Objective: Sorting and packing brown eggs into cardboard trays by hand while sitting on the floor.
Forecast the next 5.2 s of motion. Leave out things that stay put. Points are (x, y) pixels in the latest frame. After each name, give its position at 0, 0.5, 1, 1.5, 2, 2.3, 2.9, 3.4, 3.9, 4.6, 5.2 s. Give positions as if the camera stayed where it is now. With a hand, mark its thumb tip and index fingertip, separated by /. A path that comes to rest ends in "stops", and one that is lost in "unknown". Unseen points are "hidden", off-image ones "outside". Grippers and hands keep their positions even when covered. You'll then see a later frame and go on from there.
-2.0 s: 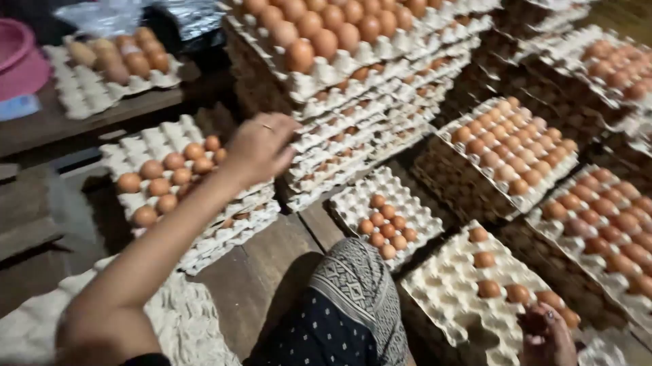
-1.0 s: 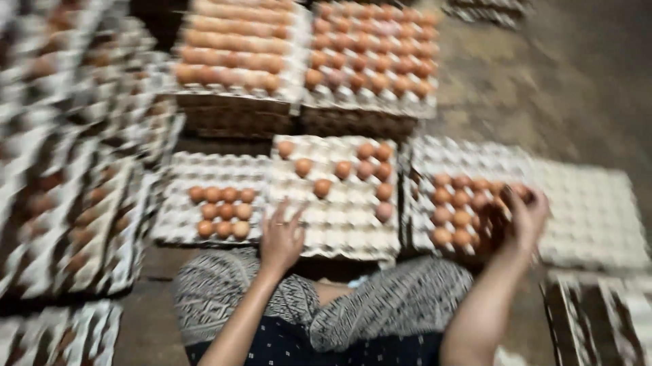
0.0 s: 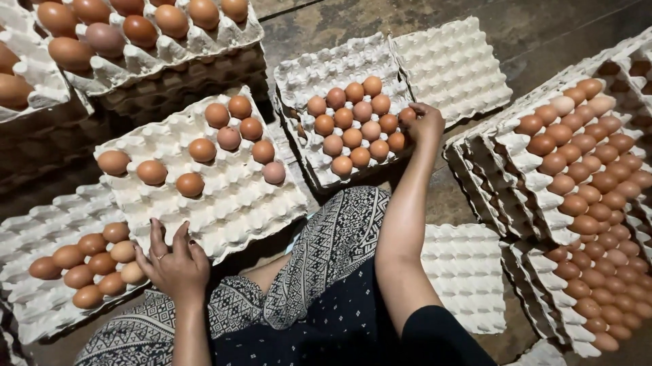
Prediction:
brown egg: (263, 151) (263, 151) (263, 151) (262, 154) (273, 131) (288, 122) (409, 94) (400, 95) (404, 98) stops
pale pinkish egg: (274, 173) (274, 173) (274, 173) (274, 173) (274, 173) (274, 173) (274, 173) (274, 173) (274, 173) (273, 175) (267, 155)
right hand: (409, 124)/(410, 107) (450, 105)/(446, 95) (373, 93)/(377, 89) (255, 167)/(265, 149) (278, 146)/(278, 119) (298, 129)/(295, 106) (405, 100)/(420, 81) (398, 102)/(402, 86) (351, 102)/(348, 97) (273, 188)/(275, 169) (279, 161)/(268, 142)

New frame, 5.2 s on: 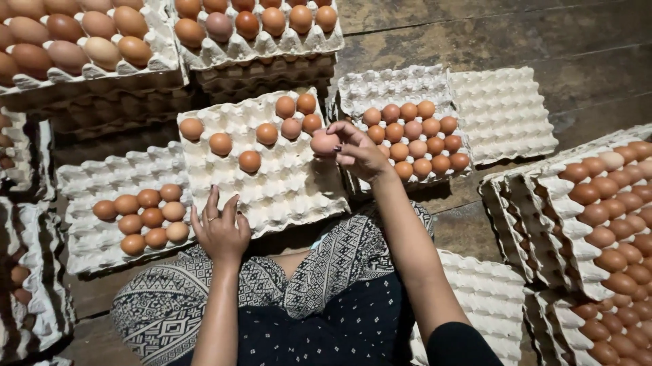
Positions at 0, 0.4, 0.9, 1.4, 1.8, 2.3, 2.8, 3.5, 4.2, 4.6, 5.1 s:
pale pinkish egg: (325, 143) (425, 92) (449, 101) (445, 106) stops
right hand: (336, 148)/(331, 131) (432, 104)/(437, 80) (448, 105)/(452, 93) (411, 99)/(422, 77) (305, 119)/(305, 99) (300, 134)/(293, 109) (298, 140)/(292, 114) (312, 128)/(314, 108) (309, 131)/(320, 114) (308, 130)/(319, 113) (327, 112)/(326, 109)

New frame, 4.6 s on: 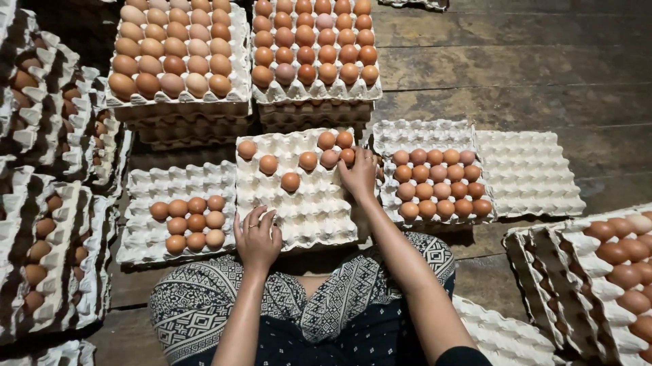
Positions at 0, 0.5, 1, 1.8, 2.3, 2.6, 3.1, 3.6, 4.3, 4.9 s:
brown egg: (347, 156) (351, 152) (369, 156) (367, 151) (430, 132) (417, 139) (411, 141) stops
brown egg: (308, 161) (308, 161) (308, 161) (308, 161) (308, 161) (308, 161) (308, 161) (306, 165) (334, 169) (287, 212)
left hand: (273, 227)/(275, 213) (272, 228)/(274, 215) (272, 228)/(274, 215) (273, 225)/(275, 212) (273, 224)/(276, 211) (274, 223)/(276, 211) (273, 224)/(277, 211) (272, 227)/(274, 213) (269, 226)/(271, 213) (291, 228)/(288, 196)
right hand: (339, 162)/(351, 149) (358, 148)/(357, 146) (378, 144)/(364, 140) (375, 145)/(362, 137) (418, 133)/(435, 123) (407, 144)/(420, 133) (343, 154)/(348, 135) (307, 175)/(303, 155) (336, 149)/(329, 159) (291, 200)/(287, 208)

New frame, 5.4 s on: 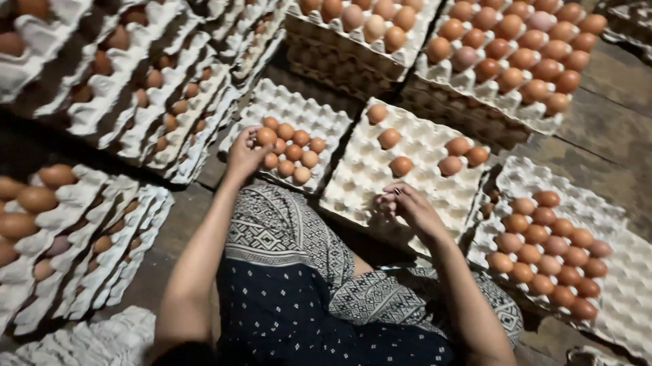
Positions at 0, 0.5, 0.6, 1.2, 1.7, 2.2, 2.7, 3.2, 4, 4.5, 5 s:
brown egg: (266, 136) (253, 118) (254, 118) (255, 120) (257, 106) stops
brown egg: (400, 166) (400, 166) (400, 166) (399, 163) (421, 168) (533, 166) (572, 192) (568, 190) stops
light brown egg: (389, 138) (389, 138) (389, 138) (389, 138) (389, 138) (392, 124) (394, 118) (406, 121) (413, 145) (407, 143) (412, 147)
brown egg: (477, 156) (477, 156) (477, 156) (477, 156) (477, 156) (477, 156) (477, 156) (477, 156) (485, 135) (490, 163) (587, 191)
left hand: (274, 144)/(262, 126) (257, 127)/(252, 109) (257, 126)/(252, 110) (258, 126)/(253, 109) (329, 123)/(327, 96) (400, 134)/(392, 115) (401, 128)/(395, 110) (410, 131)/(397, 113) (417, 156)/(403, 138) (418, 152)/(415, 135) (423, 156)/(420, 139)
right hand: (397, 193)/(384, 187) (416, 179)/(409, 172) (426, 176)/(420, 170) (391, 175)/(407, 155) (420, 177)/(423, 157) (534, 176)/(552, 161) (564, 194)/(586, 190) (559, 191)/(577, 187) (474, 143)/(493, 123) (503, 144)/(497, 147) (586, 173)/(586, 177)

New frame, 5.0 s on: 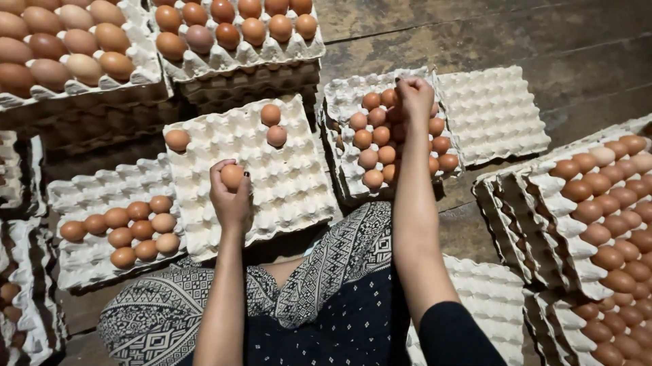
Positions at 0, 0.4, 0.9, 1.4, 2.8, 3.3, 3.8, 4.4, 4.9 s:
light brown egg: (232, 177) (234, 175) (237, 176) (236, 177) (356, 102) (355, 107) stops
pinkish brown egg: (276, 135) (276, 135) (276, 135) (276, 135) (276, 135) (276, 135) (276, 135) (288, 135) (320, 135)
light brown egg: (177, 140) (177, 140) (177, 140) (177, 140) (177, 140) (177, 140) (177, 140) (179, 135) (259, 138)
left hand: (249, 176)/(235, 163) (251, 176)/(237, 162) (254, 175)/(240, 162) (255, 175)/(240, 164) (363, 111)/(353, 95) (354, 112)/(354, 98) (218, 129)/(207, 108) (187, 141)/(172, 136) (244, 137)/(262, 130)
right hand: (393, 80)/(396, 83) (387, 103)/(387, 96) (402, 99)/(408, 91) (380, 81)/(384, 79) (415, 95)/(418, 87) (406, 93)/(410, 87) (287, 130)/(297, 119) (288, 147)/(289, 123) (335, 138)/(313, 117)

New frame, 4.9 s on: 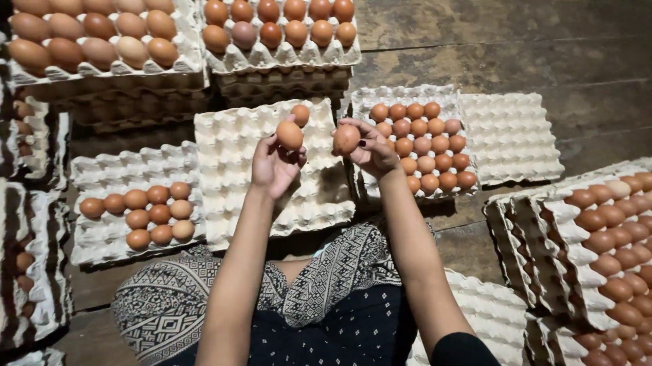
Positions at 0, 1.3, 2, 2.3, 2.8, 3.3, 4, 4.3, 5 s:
pinkish brown egg: (346, 137) (450, 118) (458, 112) (457, 110) stops
light brown egg: (289, 134) (382, 97) (390, 98) (391, 91) (384, 94) (420, 92) (417, 98) (418, 90) (418, 90)
brown egg: (300, 115) (300, 115) (300, 115) (300, 115) (305, 116) (403, 86) (399, 100) (400, 92) (400, 92)
left hand: (275, 131)/(292, 127) (385, 109)/(383, 89) (384, 109)/(387, 91) (358, 111)/(361, 90) (312, 127)/(298, 108) (408, 98)/(400, 82) (395, 106)/(398, 92) (391, 116)/(392, 86) (222, 206)/(202, 199)
right hand: (362, 142)/(342, 119) (445, 124)/(454, 112) (455, 120)/(461, 110) (451, 116)/(466, 100) (373, 98)/(383, 95) (416, 98)/(422, 93) (413, 103)/(421, 96) (413, 101)/(426, 84) (345, 167)/(349, 155)

